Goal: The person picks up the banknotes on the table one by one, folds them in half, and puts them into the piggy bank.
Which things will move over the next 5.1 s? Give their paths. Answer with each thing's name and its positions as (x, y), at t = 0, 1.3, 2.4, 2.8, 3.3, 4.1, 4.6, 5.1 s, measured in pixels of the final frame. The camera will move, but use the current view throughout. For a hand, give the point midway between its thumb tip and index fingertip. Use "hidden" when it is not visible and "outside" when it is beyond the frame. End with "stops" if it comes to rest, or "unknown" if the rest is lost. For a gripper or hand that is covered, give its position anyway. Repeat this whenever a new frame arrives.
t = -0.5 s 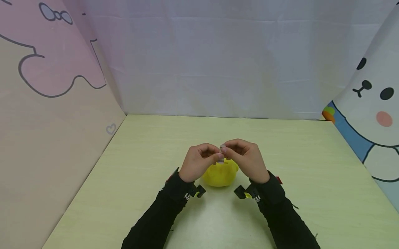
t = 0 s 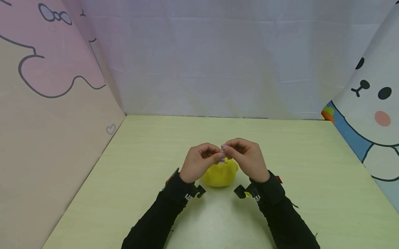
left hand: (222, 155) (221, 156) (213, 145) (213, 152) (215, 162) stops
right hand: (223, 148) (223, 148) (227, 146) (229, 149) (228, 155) (225, 157) (224, 160) (225, 162)

